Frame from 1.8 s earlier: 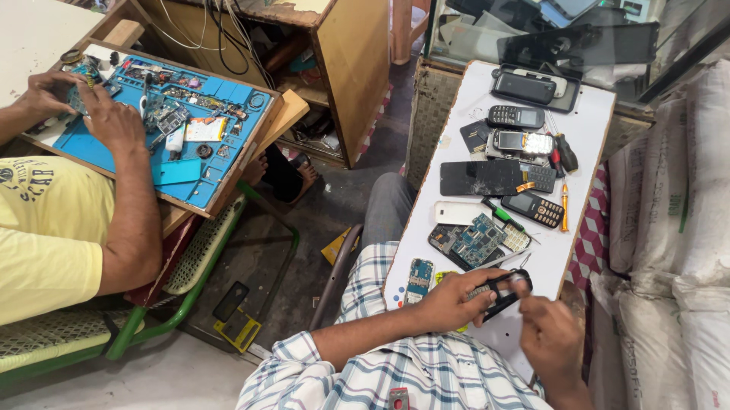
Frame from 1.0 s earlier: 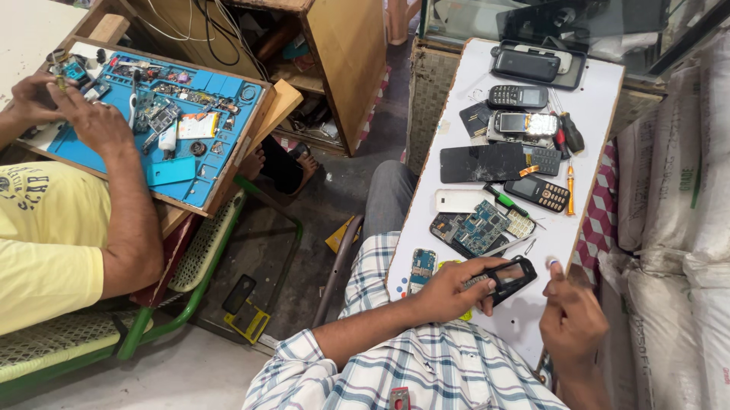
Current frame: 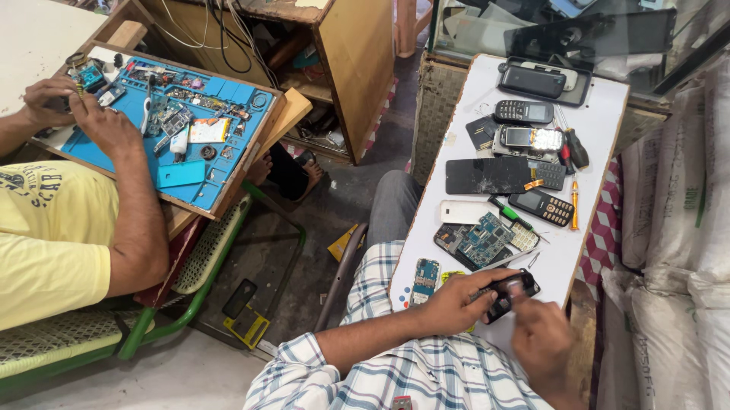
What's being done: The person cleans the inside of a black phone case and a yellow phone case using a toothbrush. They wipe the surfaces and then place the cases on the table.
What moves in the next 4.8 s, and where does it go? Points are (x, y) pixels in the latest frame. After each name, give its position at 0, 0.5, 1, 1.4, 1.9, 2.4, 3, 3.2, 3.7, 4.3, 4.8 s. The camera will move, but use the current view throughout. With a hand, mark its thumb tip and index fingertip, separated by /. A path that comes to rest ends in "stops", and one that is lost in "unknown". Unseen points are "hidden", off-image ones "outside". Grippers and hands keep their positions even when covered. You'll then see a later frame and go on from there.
toothbrush: (519, 297) (505, 298) (507, 290) (530, 279) (521, 286) (526, 283) (511, 290) (525, 285) (523, 286) (513, 291) (518, 287)
right hand: (522, 309)/(518, 300) (517, 314)/(508, 291) (516, 302)/(506, 281) (524, 297)/(519, 294) (519, 300)/(510, 276) (520, 298)/(513, 275) (513, 303)/(503, 280) (521, 301)/(511, 283) (518, 297)/(512, 283) (516, 302)/(509, 283) (517, 299)/(511, 293)

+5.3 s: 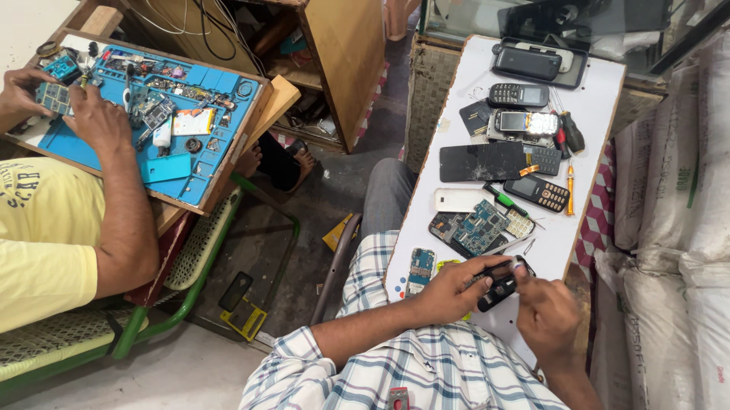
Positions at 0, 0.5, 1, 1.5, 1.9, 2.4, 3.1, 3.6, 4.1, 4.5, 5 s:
black phone front case: (486, 273) (486, 272) (510, 260) (589, 224) (587, 222) (572, 220) (525, 220) (490, 224) (483, 232) (481, 234) hidden
toothbrush: (520, 274) (515, 274) (577, 253) (522, 276) (515, 279) (543, 272) (478, 286) (558, 263) (555, 257) (538, 255) (542, 256)
left hand: (490, 283)/(506, 258) (485, 281)/(502, 255) (482, 275)/(497, 254) (479, 279)/(496, 260) (479, 277)/(487, 262) (465, 267)/(470, 254) (449, 267)/(448, 254) (418, 257)/(413, 245) (415, 256)/(406, 236) (413, 259)/(405, 240) (444, 285)/(445, 252)
right hand: (514, 290)/(507, 285) (513, 290)/(505, 275) (561, 275)/(552, 275) (528, 285)/(522, 285) (501, 285)/(504, 286) (545, 275)/(541, 279) (483, 294)/(472, 288) (553, 275)/(550, 271) (548, 269)/(555, 252) (532, 271)/(539, 251) (539, 271)/(543, 251)

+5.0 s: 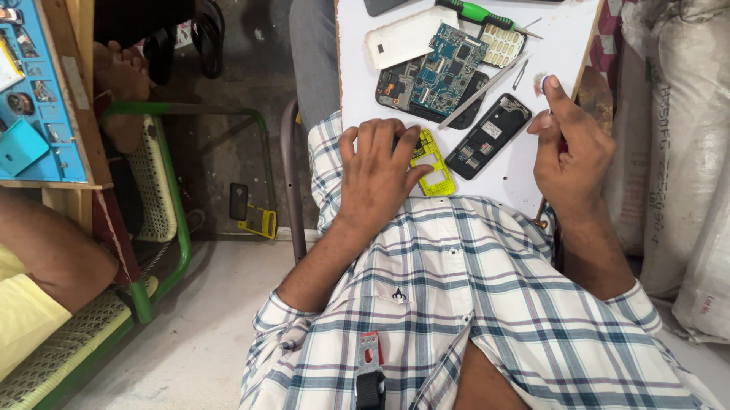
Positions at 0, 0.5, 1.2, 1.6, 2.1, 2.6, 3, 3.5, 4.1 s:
yellow phone case: (430, 163) (424, 164) (435, 189) (461, 196) (490, 163) (490, 166) (493, 171) (489, 166) (490, 176)
toothbrush: (550, 90) (545, 89) (561, 107) (521, 157) (530, 148) (512, 140) (526, 129) (511, 149) (514, 144)
left hand: (427, 171)/(416, 131) (425, 172)/(409, 131) (442, 177)/(439, 155) (461, 176)/(459, 149) (493, 163)/(498, 137) (492, 162)/(502, 134) (499, 177)/(511, 116) (500, 182)/(496, 102) (501, 187)/(503, 112)
right hand: (548, 111)/(550, 82) (543, 109)/(545, 81) (555, 127)/(562, 93) (504, 181)/(520, 127) (516, 160)/(544, 102) (518, 159)/(511, 132) (530, 152)/(527, 149) (521, 166)/(513, 144) (521, 163)/(515, 143)

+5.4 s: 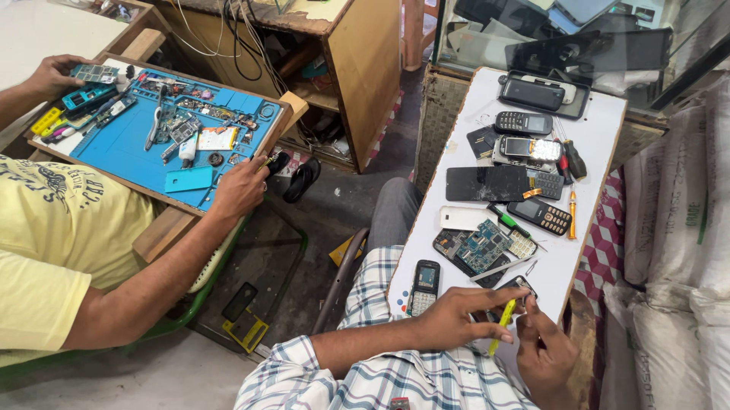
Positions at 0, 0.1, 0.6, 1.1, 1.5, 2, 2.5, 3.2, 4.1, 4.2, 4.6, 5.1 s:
toothbrush: (529, 306) (519, 311) (531, 307) (518, 311) (513, 309) (525, 309) (531, 306) (525, 306) (521, 309) (513, 313) (525, 309) (515, 311)
right hand: (527, 320)/(529, 300) (516, 324)/(519, 304) (529, 320)/(530, 302) (517, 323)/(519, 302) (514, 326)/(515, 306) (522, 318)/(523, 302) (528, 316)/(529, 298) (523, 318)/(520, 313) (518, 321)/(523, 300) (510, 326)/(511, 305) (520, 320)/(523, 303) (512, 321)/(511, 305)

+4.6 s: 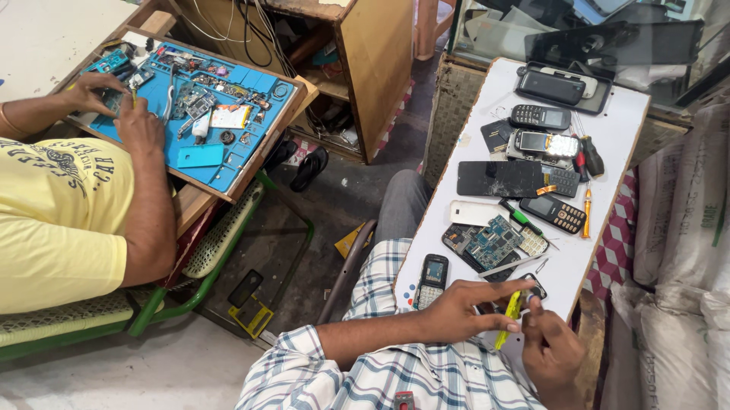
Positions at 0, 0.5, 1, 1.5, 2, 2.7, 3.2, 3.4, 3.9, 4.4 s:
toothbrush: (534, 305) (523, 307) (521, 307) (525, 307) (530, 306) (519, 311) (532, 306) (529, 307) stops

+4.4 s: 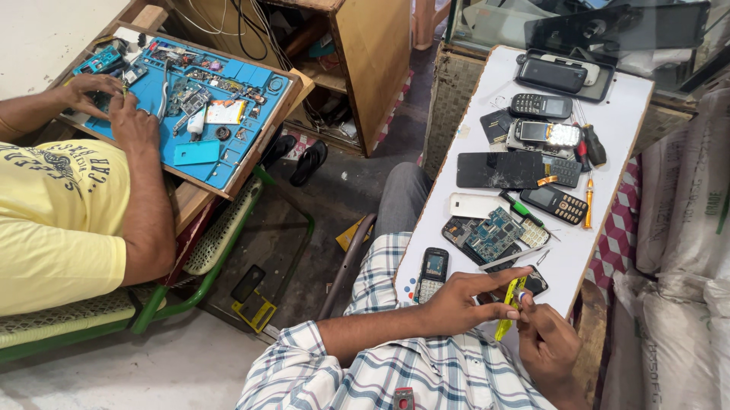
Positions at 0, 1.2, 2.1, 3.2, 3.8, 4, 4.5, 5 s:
toothbrush: (525, 302) (526, 301) (535, 300) (532, 303) (523, 307) (533, 303) (540, 298) (533, 302)
right hand: (521, 313)/(525, 293) (521, 312)/(524, 289) (529, 307)/(529, 295) (526, 311)/(525, 301) (524, 318)/(524, 300) (528, 312)/(528, 297) (535, 308)/(538, 292) (526, 308)/(525, 311)

